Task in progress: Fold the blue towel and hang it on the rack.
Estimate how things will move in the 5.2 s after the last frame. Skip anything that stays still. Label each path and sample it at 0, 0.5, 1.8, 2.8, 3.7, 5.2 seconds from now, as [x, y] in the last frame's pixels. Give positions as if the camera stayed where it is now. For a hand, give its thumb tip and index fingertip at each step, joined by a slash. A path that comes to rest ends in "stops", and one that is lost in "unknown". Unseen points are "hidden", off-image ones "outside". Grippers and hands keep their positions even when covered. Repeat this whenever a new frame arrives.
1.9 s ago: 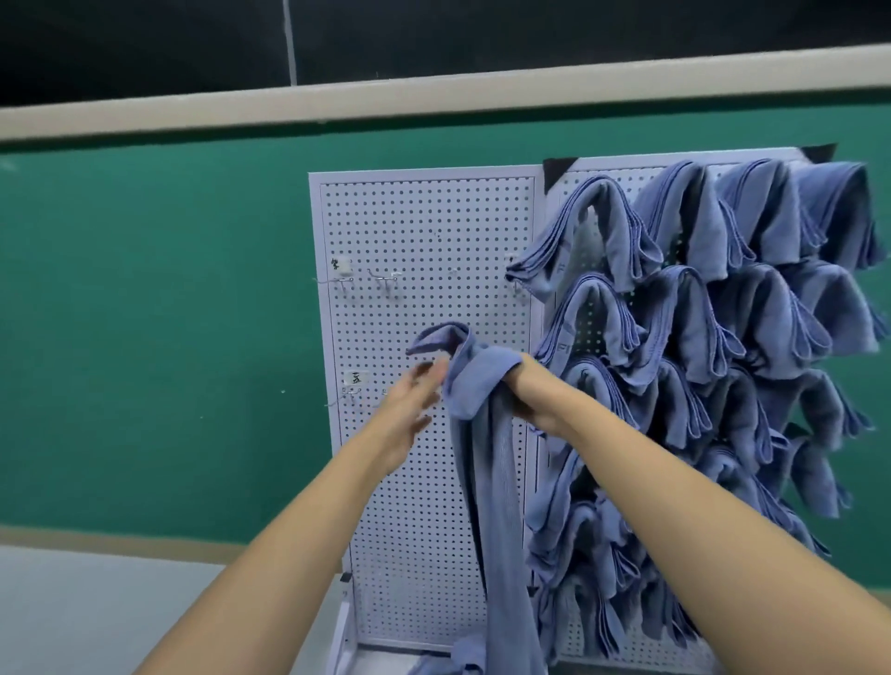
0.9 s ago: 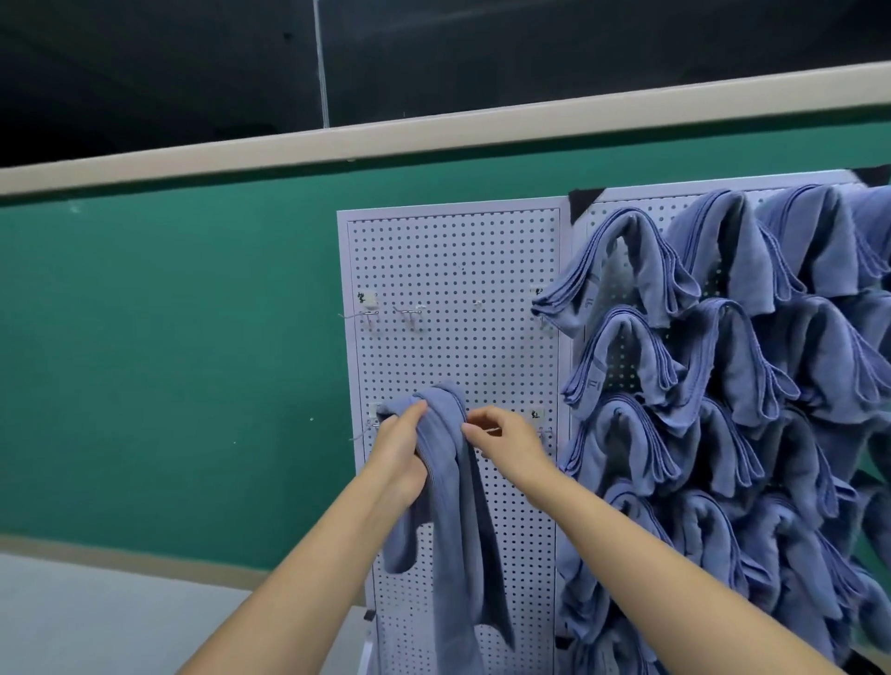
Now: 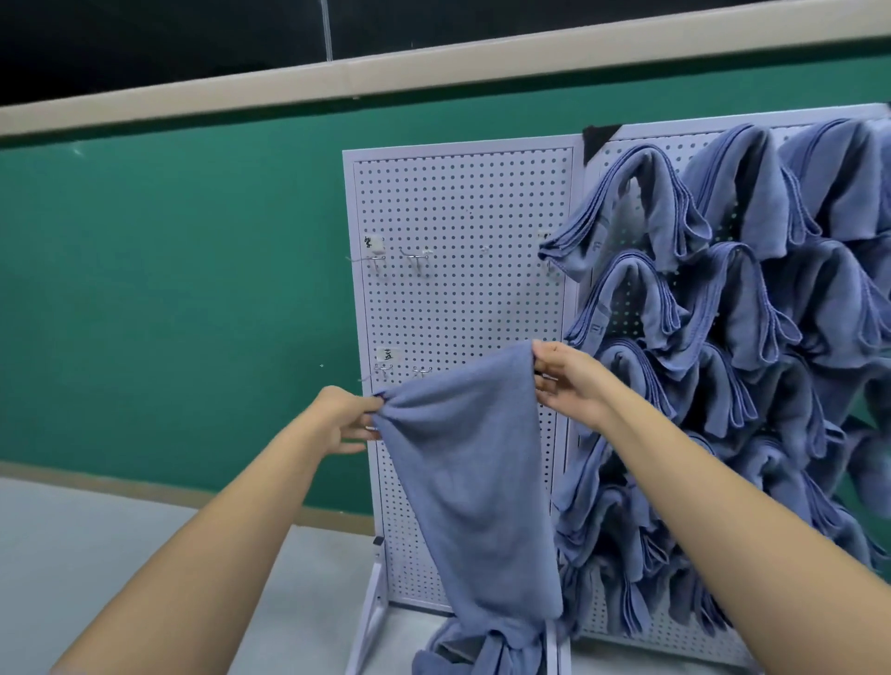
blue towel: [473, 480] [467, 468] [455, 523] [479, 581] [473, 542] [495, 428]
left hand: [384, 407]/[378, 414] [361, 358]/[370, 373] [349, 450]/[353, 455] [465, 496]/[469, 503] [453, 474]/[468, 470] [369, 432]/[383, 417]
right hand: [529, 345]/[533, 352] [577, 357]/[574, 368] [561, 441]/[562, 442] [485, 497]/[488, 499] [476, 491]/[491, 490] [613, 408]/[597, 398]

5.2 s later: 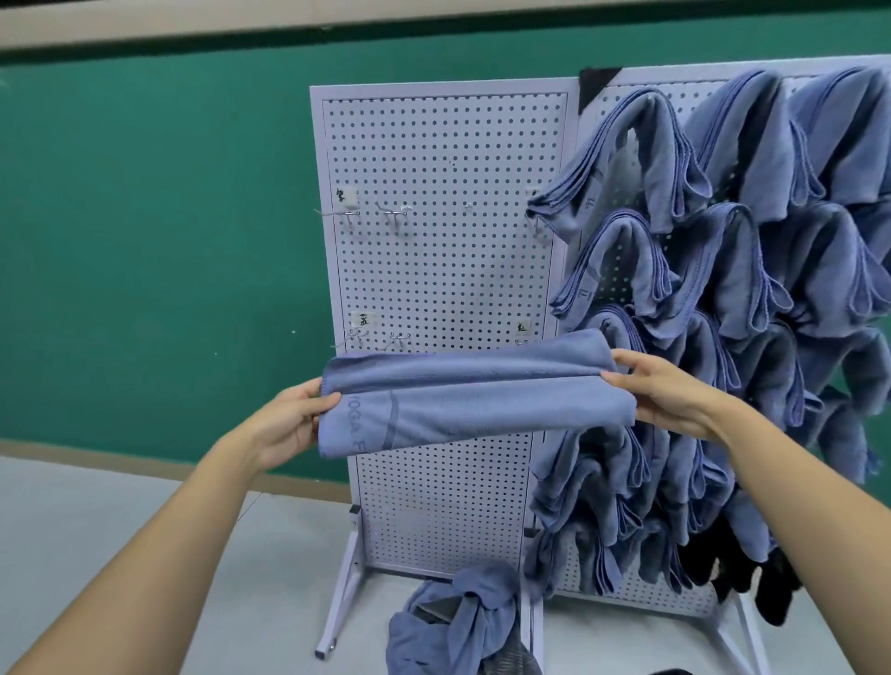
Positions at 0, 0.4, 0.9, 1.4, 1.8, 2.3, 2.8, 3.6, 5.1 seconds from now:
blue towel: [476, 397] [475, 408] [478, 433] [443, 398] [461, 424] [516, 340] [541, 312] [537, 379] [537, 379]
blue towel: [471, 619] [471, 619] [471, 619] [471, 619] [471, 619] [471, 619] [471, 619] [471, 619] [463, 543]
left hand: [341, 401]/[357, 385] [340, 393]/[350, 414] [407, 487]/[416, 467] [477, 451]/[442, 413] [450, 417]/[453, 417] [485, 382]/[499, 378] [511, 342]/[531, 336] [459, 459]/[457, 453] [458, 518]/[464, 517]
right hand: [599, 376]/[582, 366] [606, 359]/[593, 376] [509, 336]/[508, 338] [497, 323]/[498, 327] [520, 434]/[516, 424] [538, 385]/[525, 364] [565, 350]/[557, 329] [517, 497]/[516, 498] [460, 551]/[467, 550]

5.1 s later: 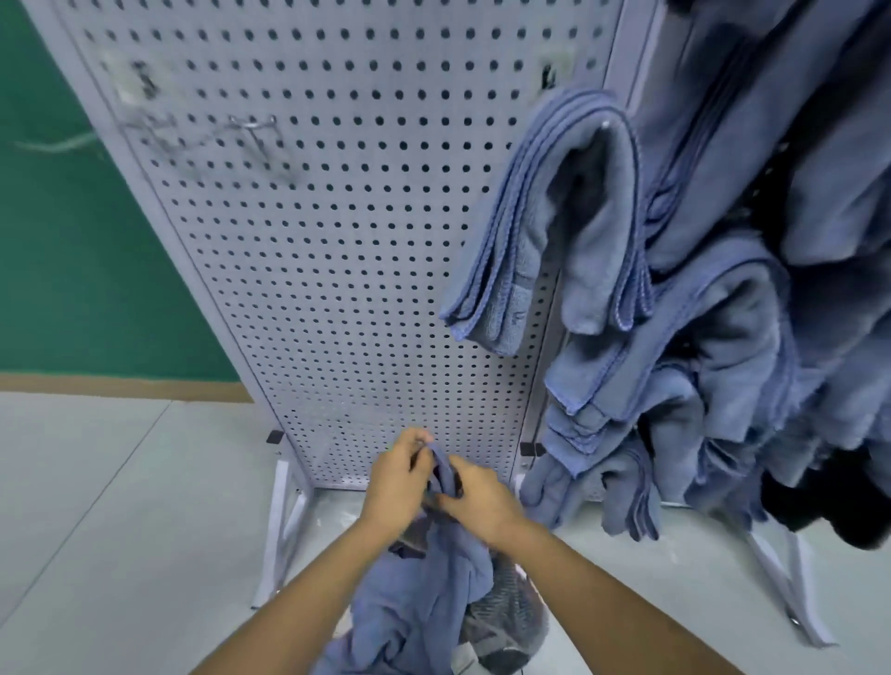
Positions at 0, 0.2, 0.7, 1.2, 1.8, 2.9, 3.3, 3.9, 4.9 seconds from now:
blue towel: [432, 578] [387, 582] [307, 557] hidden hidden outside outside outside outside
left hand: [426, 451]/[434, 453] [396, 389]/[401, 390] [419, 369]/[379, 335] unknown
right hand: [430, 496]/[442, 493] [412, 443]/[430, 457] unknown

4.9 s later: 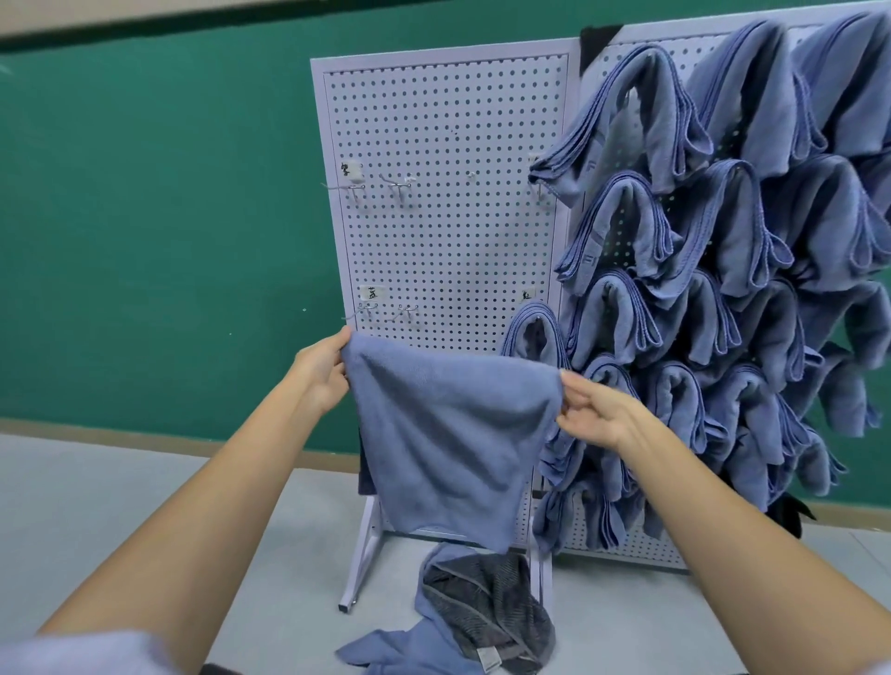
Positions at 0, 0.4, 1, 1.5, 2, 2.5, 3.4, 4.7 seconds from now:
blue towel: [448, 434] [456, 439] [476, 410] [472, 444] [476, 475] [481, 507] [468, 480] [527, 398]
left hand: [354, 331]/[362, 338] [358, 336]/[360, 345] [368, 337]/[369, 321] [356, 380]/[374, 378] [375, 412]/[377, 416] [459, 438]/[459, 441] [462, 428]/[476, 429] [451, 416]/[461, 424]
right hand: [551, 378]/[546, 372] [568, 356]/[561, 344] [579, 313]/[575, 305] [579, 378]/[570, 374] [563, 401]/[575, 413] [498, 439]/[497, 439] [488, 451]/[489, 407] [598, 319]/[594, 335]

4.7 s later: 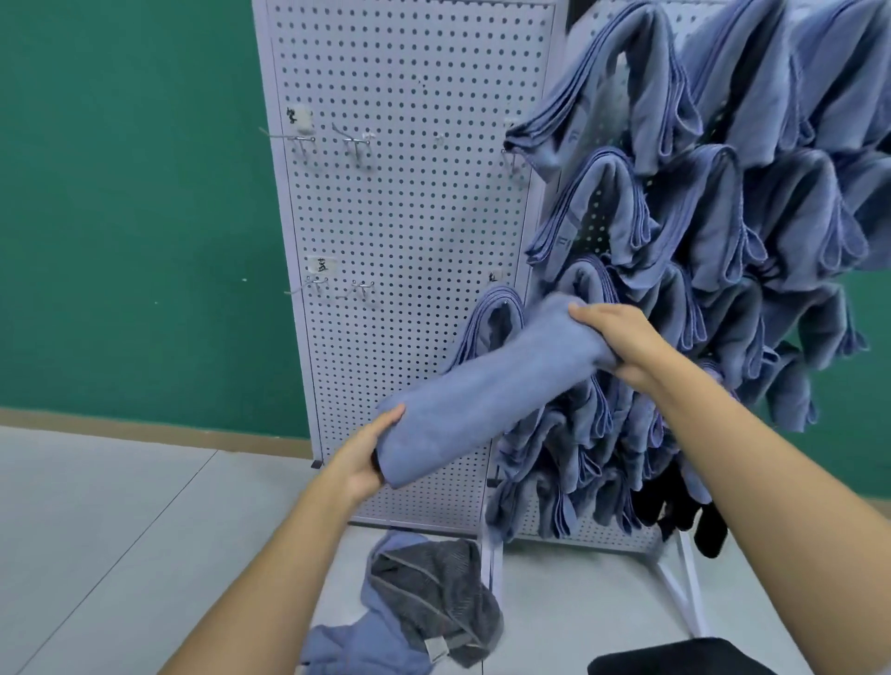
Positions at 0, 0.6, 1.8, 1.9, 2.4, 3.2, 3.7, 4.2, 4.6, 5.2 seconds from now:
blue towel: [490, 390] [457, 338] [436, 406] [419, 387] [402, 370] [345, 298] [349, 287] [355, 316] stops
left hand: [406, 408]/[417, 416] [337, 335]/[356, 311] [462, 418]/[426, 377] [459, 416]/[405, 364] [366, 365]/[377, 349] [308, 311]/[340, 298] [319, 296]/[345, 278] [330, 360]/[312, 339] [386, 555]/[388, 554] [398, 602]/[407, 591]
right hand: [570, 307]/[564, 325] [572, 350]/[557, 337] [429, 305]/[434, 307] [429, 294]/[435, 299] [480, 366]/[476, 367] [389, 301]/[371, 285] [382, 307]/[376, 283] [388, 396]/[401, 366] [438, 573]/[439, 567] [428, 614]/[429, 600]

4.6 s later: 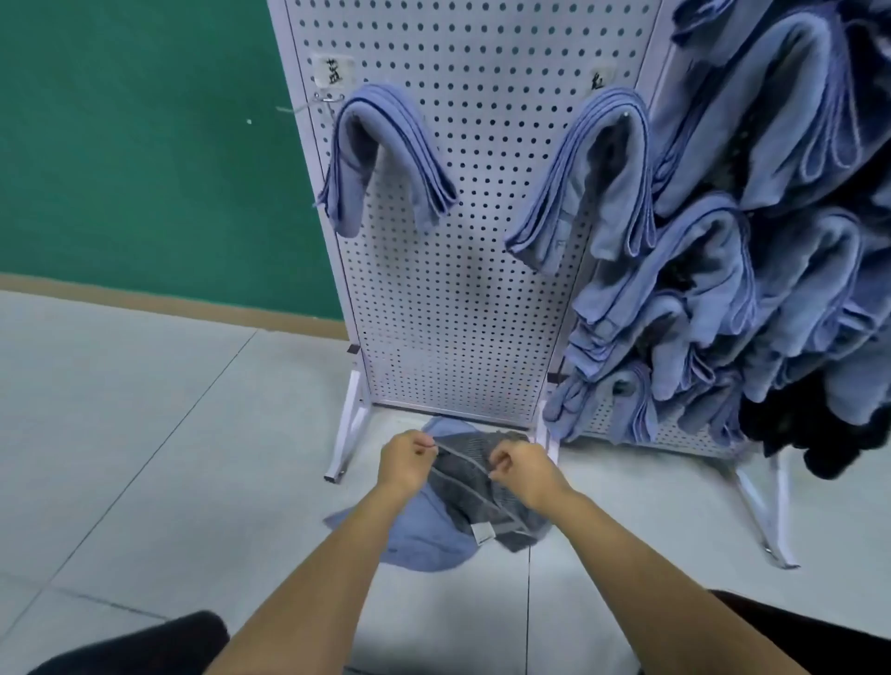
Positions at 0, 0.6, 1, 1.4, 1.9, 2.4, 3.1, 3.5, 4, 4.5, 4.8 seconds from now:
gray striped towel: [480, 487] [485, 469] [482, 466] [502, 440] [484, 443] [487, 433] [501, 448] [501, 412] [528, 399] [494, 340] [458, 385]
left hand: [432, 452]/[434, 451] [445, 488]/[453, 478] [454, 485]/[446, 482] [480, 409]/[466, 400] [472, 307]/[485, 329] [458, 210]/[524, 233] [429, 288]/[453, 290] [407, 317]/[430, 320] [377, 239]/[392, 255] [266, 144]/[293, 156] [250, 182]/[277, 195]
right hand: [491, 475]/[492, 469] [476, 503]/[477, 489] [485, 473]/[479, 476] [518, 339]/[511, 340] [536, 287]/[534, 272] [546, 353]/[526, 386] [579, 325]/[556, 344] [633, 313]/[611, 310] [731, 273]/[723, 240] [765, 208]/[747, 180] [702, 267]/[702, 228]

